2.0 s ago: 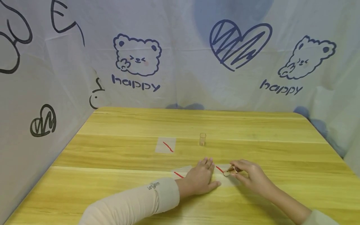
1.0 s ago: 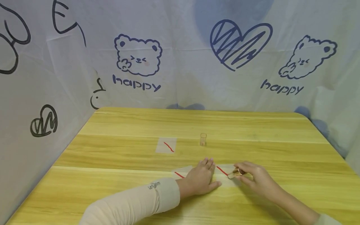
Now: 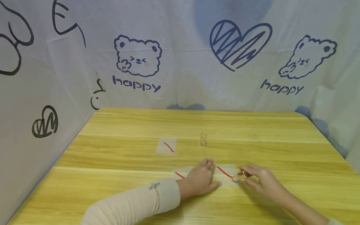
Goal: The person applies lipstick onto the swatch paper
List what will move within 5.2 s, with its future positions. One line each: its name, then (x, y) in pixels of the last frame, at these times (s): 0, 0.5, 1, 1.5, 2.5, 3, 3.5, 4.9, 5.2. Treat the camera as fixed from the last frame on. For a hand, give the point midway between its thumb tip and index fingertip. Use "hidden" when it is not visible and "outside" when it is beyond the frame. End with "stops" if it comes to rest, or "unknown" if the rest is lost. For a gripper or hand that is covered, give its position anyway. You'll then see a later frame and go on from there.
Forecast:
gold lipstick tube: (240, 176) (242, 178) (245, 179) (247, 179) (242, 157) (228, 153) (212, 151) (201, 160) (199, 162)
right hand: (236, 170) (237, 172) (240, 173) (241, 171) (239, 155) (226, 153) (212, 152) (196, 165) (194, 167)

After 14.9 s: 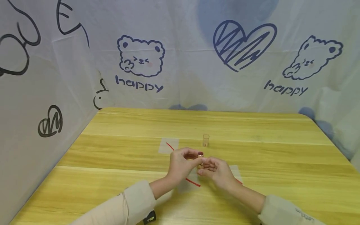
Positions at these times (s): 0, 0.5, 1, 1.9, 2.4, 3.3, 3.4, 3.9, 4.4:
gold lipstick tube: (200, 161) (200, 161) (209, 154) (220, 148) (221, 146) stops
left hand: (201, 154) (202, 153) (201, 147) (202, 134) (205, 138) (204, 142) (204, 143) (203, 144) (200, 146)
right hand: (197, 164) (196, 165) (204, 159) (214, 152) stops

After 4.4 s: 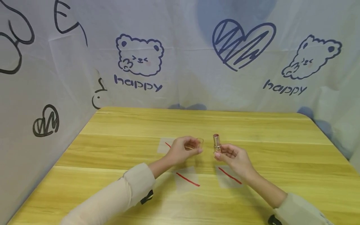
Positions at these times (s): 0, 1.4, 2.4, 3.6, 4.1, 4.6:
gold lipstick tube: (217, 144) (209, 163) (206, 167) (206, 169) (210, 161) (207, 160)
clear lipstick cap: (200, 144) (194, 163) (200, 168) (200, 167) (204, 158) (202, 154)
left hand: (199, 145) (193, 161) (196, 164) (197, 163) (193, 155) (195, 148)
right hand: (212, 150) (211, 160) (209, 164) (208, 165) (211, 159) (206, 160)

